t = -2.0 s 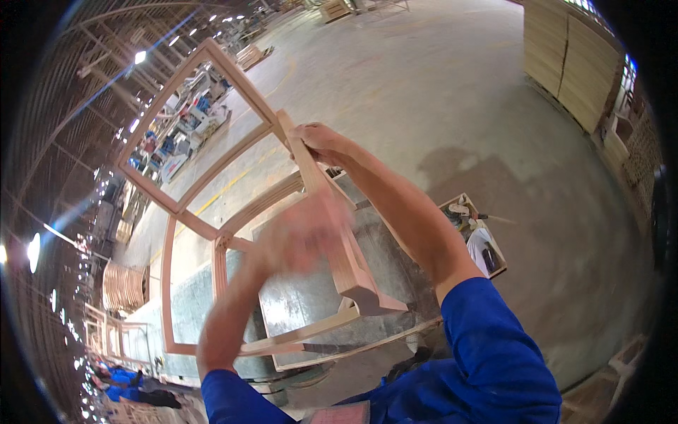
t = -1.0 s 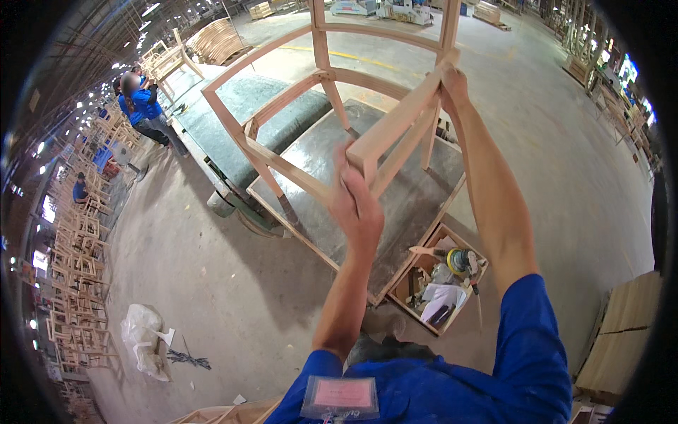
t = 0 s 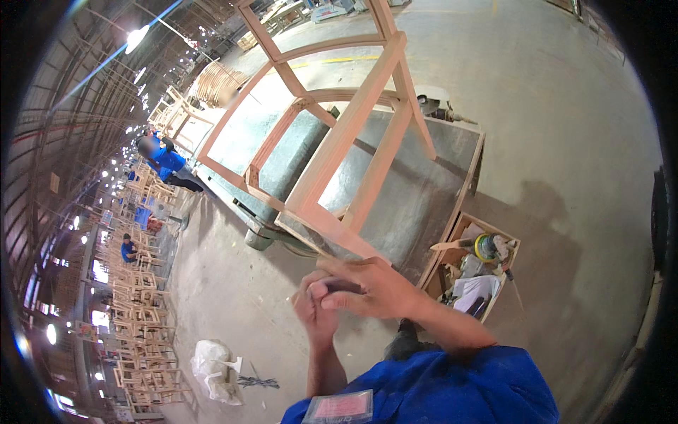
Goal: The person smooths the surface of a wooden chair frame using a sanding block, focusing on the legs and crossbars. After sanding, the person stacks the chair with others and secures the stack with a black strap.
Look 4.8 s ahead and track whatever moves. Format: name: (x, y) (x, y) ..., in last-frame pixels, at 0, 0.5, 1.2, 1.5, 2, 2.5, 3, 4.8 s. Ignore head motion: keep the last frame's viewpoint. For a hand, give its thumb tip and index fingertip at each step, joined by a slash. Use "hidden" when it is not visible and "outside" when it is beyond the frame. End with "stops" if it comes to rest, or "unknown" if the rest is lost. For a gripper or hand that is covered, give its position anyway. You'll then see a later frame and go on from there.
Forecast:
piece of sandpaper: (339, 286) (322, 211) (344, 239) (344, 196) (341, 180) (309, 187) (260, 207) (281, 257)
left hand: (309, 284)/(327, 285) (299, 155)/(304, 148) (303, 159)/(323, 154) (298, 159)/(313, 155) (292, 159)/(304, 148) (310, 187)/(279, 146) (255, 208)/(253, 202) (283, 260)/(278, 247)
right hand: (337, 282)/(331, 248) (335, 210)/(326, 197) (357, 235)/(343, 214) (353, 184)/(348, 182) (348, 153)/(339, 154) (351, 188)/(322, 176) (307, 204)/(312, 190) (351, 239)/(352, 225)

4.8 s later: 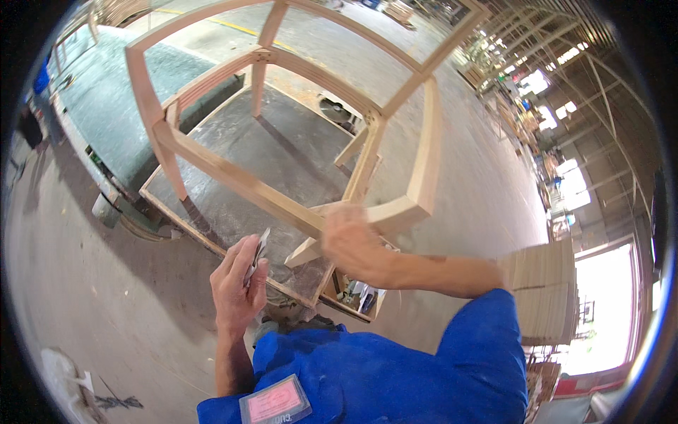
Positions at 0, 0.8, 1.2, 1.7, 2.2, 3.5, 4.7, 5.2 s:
piece of sandpaper: (257, 255) (320, 244) (367, 235) hidden hidden hidden hidden hidden
wooden-handled brush: (338, 249) (338, 249) (329, 257) (366, 227) (363, 247) (248, 261) (331, 246) (354, 225)
left hand: (261, 261)/(254, 240) (319, 211)/(316, 202) (384, 240)/(343, 195) (375, 279)/(359, 252) (407, 199)/(373, 146) (154, 59)/(160, 64) (328, 262)/(329, 248) (356, 238)/(365, 234)
right hand: (343, 238)/(347, 224) (353, 279)/(354, 272) (345, 255)/(344, 244) (370, 238)/(372, 233) (367, 258)/(367, 256) (242, 274)/(251, 267) (407, 109)/(399, 116) (407, 106)/(402, 128)

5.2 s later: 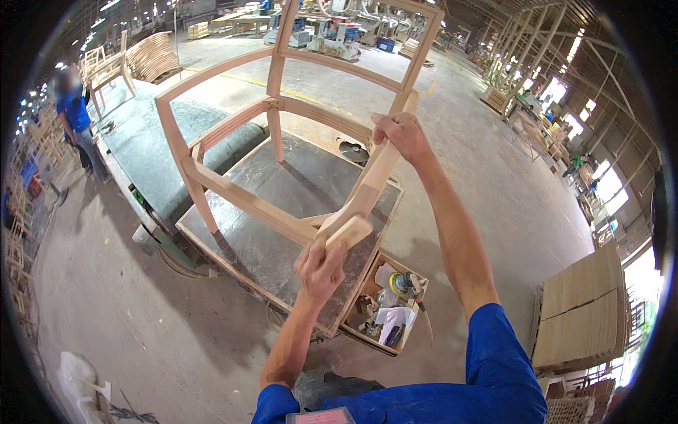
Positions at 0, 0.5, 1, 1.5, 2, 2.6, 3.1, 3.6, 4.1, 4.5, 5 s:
wooden-handled brush: (347, 235) (363, 186) (340, 241) (389, 164) (388, 182) (385, 203) (368, 217) (360, 168) (307, 222) (363, 192) (365, 205)
left hand: (342, 243)/(345, 235) (344, 215)/(352, 208) (318, 232)/(344, 232) (347, 170)/(378, 167) (351, 166)/(378, 163) (353, 186)/(388, 182) (325, 212)/(361, 214) (349, 225)/(355, 178) (328, 241)/(335, 220) (340, 233)/(340, 207) (338, 208)/(356, 179)
right hand: (374, 116)/(379, 139) (375, 116)/(376, 139) (389, 110)/(375, 138) (419, 111)/(395, 123) (416, 112)/(397, 121) (420, 112)/(394, 124) (414, 112)/(398, 119) (421, 111)/(400, 124) (422, 111)/(404, 125) (433, 115)/(403, 128) (430, 112)/(400, 127)

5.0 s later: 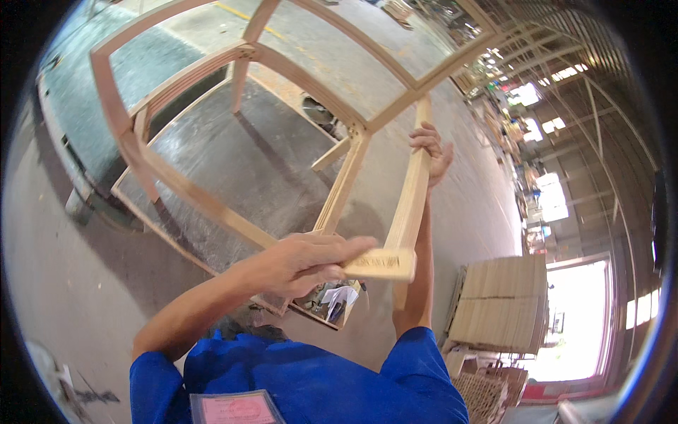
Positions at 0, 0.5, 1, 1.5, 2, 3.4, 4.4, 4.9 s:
wooden-handled brush: (377, 264) (391, 236) (416, 193) (386, 251) (414, 175) (328, 267) (388, 215) (369, 265)
left hand: (345, 260)/(368, 225) (368, 242)/(398, 217) (383, 221)/(410, 189) (369, 236)/(394, 208) (380, 202)/(405, 172) (303, 307)/(336, 273) (373, 258)/(389, 227) (365, 295)/(377, 255)
right hand: (452, 142)/(410, 140) (459, 148)/(418, 148) (464, 149)/(422, 149) (460, 151)/(417, 148) (451, 143)/(408, 139) (418, 132)/(398, 113) (419, 136)/(395, 126) (422, 134)/(397, 116)

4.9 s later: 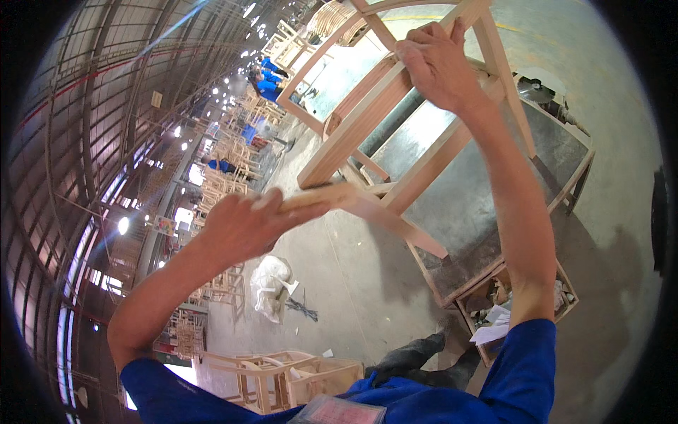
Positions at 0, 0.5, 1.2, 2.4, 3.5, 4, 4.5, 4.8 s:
wooden-handled brush: (320, 198) (347, 172) (338, 183) (271, 251) (350, 256) (317, 246) (311, 230) (315, 202)
left hand: (284, 208)/(325, 191) (303, 179)/(355, 169) (298, 197)/(342, 183) (273, 280)/(265, 257) (342, 281)/(348, 258) (318, 264)/(317, 247) (309, 246)/(307, 229) (313, 219)/(311, 204)
right hand: (403, 51)/(399, 53) (394, 54)/(389, 58) (405, 40)/(395, 60) (327, 154)/(347, 133) (449, 33)/(449, 41) (331, 186)/(365, 165) (411, 171)/(436, 163) (385, 149)/(409, 109)

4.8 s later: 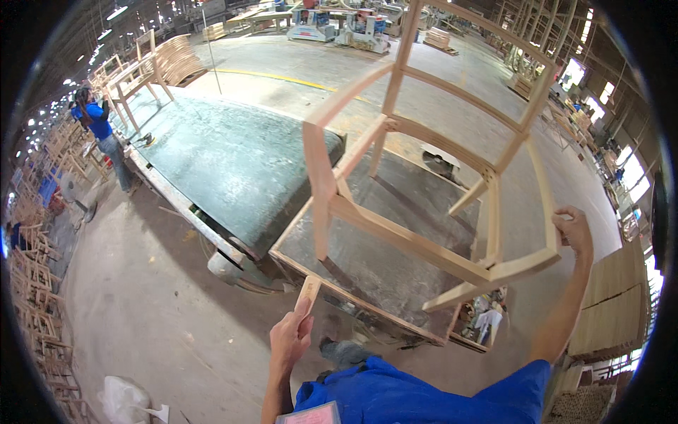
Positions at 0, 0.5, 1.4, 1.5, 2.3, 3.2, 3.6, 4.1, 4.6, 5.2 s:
wooden-handled brush: (307, 296) (251, 222) (335, 128) (344, 114) (346, 163) (312, 172) (315, 147) (304, 175) (301, 190) (292, 181)
left hand: (310, 322)/(306, 300) (254, 244)/(249, 219) (323, 143)/(335, 122) (329, 132)/(340, 109) (340, 143)/(356, 139) (298, 194)/(309, 169) (301, 174)/(312, 146) (293, 198)/(302, 171) (279, 186)/(299, 196) (278, 174)/(300, 182)
right hand: (563, 218)/(566, 205) (317, 151)/(334, 109) (352, 73)/(371, 71) (351, 73)/(370, 74) (360, 84)/(382, 80) (361, 79)/(371, 72) (363, 78)/(370, 73) (368, 85)/(377, 79) (353, 77)/(353, 75) (348, 77)/(348, 79)

